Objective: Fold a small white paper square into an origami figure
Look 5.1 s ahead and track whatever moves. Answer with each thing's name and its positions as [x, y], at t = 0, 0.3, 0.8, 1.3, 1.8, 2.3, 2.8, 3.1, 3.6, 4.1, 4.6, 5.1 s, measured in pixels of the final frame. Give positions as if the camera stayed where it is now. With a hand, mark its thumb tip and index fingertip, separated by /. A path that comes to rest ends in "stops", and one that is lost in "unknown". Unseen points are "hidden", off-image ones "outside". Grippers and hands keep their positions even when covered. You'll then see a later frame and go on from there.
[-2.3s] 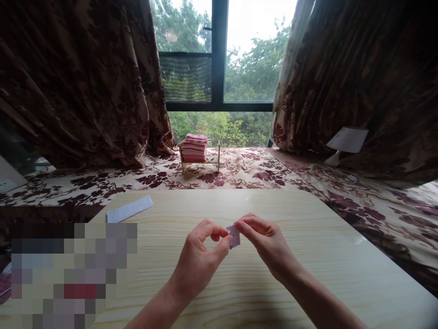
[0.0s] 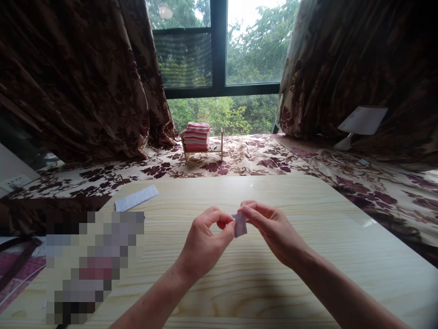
small white origami figure: [240, 225] [235, 214] [240, 215] [225, 208] [226, 208] [273, 181] [310, 188] [325, 191] [328, 191] [323, 188] [219, 206] [231, 203]
left hand: [234, 222]/[236, 231] [230, 214]/[232, 220] [233, 215]/[236, 219] [226, 210]/[227, 218] [229, 212]/[230, 216] [223, 208]/[224, 214] [231, 214]/[229, 218] [232, 215]/[229, 219] [232, 216]/[230, 218] [233, 215]/[232, 220] [226, 211]/[228, 212] [229, 212]/[235, 212]
right hand: [244, 206]/[242, 217] [248, 202]/[241, 208] [245, 205]/[244, 214] [233, 219]/[234, 218] [234, 214]/[232, 221] [272, 189]/[274, 197] unknown

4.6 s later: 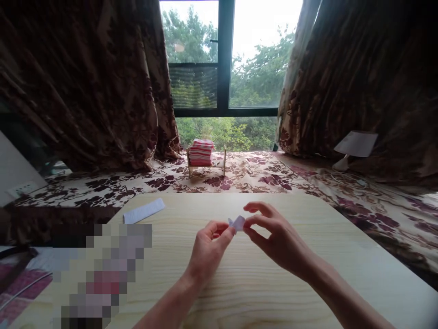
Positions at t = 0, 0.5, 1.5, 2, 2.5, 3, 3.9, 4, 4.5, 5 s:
small white origami figure: [237, 224] [245, 222] [243, 223] [245, 224] [243, 225] [243, 228] [245, 236] [245, 237] [248, 235] [247, 233]
left hand: [235, 228]/[237, 229] [238, 229]/[243, 229] [244, 233]/[249, 236] [243, 232]/[246, 238] [242, 234]/[240, 242] [236, 235]/[233, 246] [239, 239]/[241, 248] [240, 240]/[241, 250] [240, 235]/[239, 245] [239, 233]/[238, 242]
right hand: [248, 227]/[246, 231] [245, 230]/[245, 226] [244, 227]/[241, 233] [243, 228]/[243, 235] [245, 227]/[248, 239] [255, 224]/[248, 220] [248, 237]/[245, 243] [248, 237]/[246, 245] [258, 220]/[248, 224] [249, 229]/[250, 240]

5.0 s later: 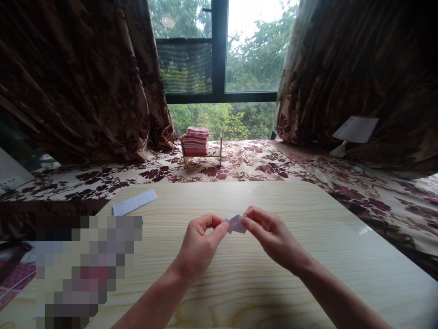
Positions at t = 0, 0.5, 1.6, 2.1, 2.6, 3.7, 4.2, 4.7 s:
small white origami figure: [236, 224] [228, 224] [314, 199] [313, 200] hidden [314, 205] stops
right hand: [241, 218]/[242, 230] [243, 216]/[234, 213] [319, 196]/[318, 195] [320, 196]/[320, 194] [298, 187]/[294, 191] [233, 229]/[233, 234] stops

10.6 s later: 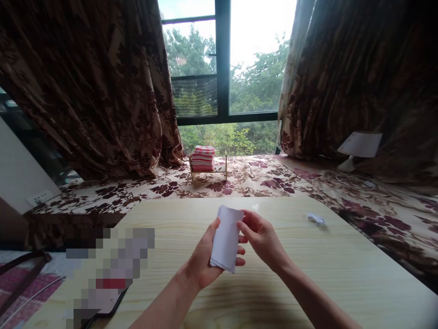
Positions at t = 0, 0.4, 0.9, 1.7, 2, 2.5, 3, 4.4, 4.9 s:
stack of white paper slips: [226, 239] [224, 238] [226, 237] [229, 241] [230, 241] [230, 236] [230, 234] [240, 267] [142, 208]
single white paper slip: hidden hidden hidden hidden hidden hidden hidden [227, 217] [229, 209]
left hand: [221, 218]/[241, 226] [217, 217]/[240, 224] [226, 224]/[240, 228] [232, 229]/[246, 237] [235, 230]/[245, 236] [243, 238]/[244, 239] [242, 239]/[243, 232] [240, 230]/[251, 238] [153, 195]/[152, 194]
right hand: [238, 221]/[237, 216] [239, 222]/[238, 215] [245, 221]/[240, 209] [248, 222]/[238, 214] [249, 220]/[240, 213] [250, 220]/[243, 213] [249, 224]/[241, 216] [249, 211]/[247, 217] [246, 215]/[246, 219]

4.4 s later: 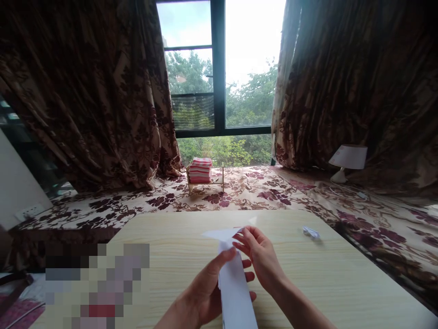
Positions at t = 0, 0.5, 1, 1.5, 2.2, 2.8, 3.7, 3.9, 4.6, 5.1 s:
stack of white paper slips: [235, 288] [137, 223] [136, 230] stops
single white paper slip: [222, 234] [225, 224] [224, 230] [225, 246] [229, 249] [232, 255] [231, 258] [232, 258] [232, 258] [228, 253]
left hand: [234, 247]/[245, 255] [149, 210]/[149, 209] [151, 204]/[151, 203] [219, 232]/[218, 233] [229, 246]/[231, 246] [228, 250]/[232, 257] [227, 250]/[234, 254] [227, 250]/[234, 253] [222, 241]/[231, 250] [225, 243]/[230, 246]
right hand: [244, 228]/[242, 234] [241, 232]/[242, 235] [240, 235]/[241, 240] [237, 240]/[236, 246] [230, 246]/[232, 249] [230, 249]/[226, 247] [236, 254]/[229, 254] [236, 254]/[230, 255] [237, 252]/[231, 257] [233, 242]/[230, 248]

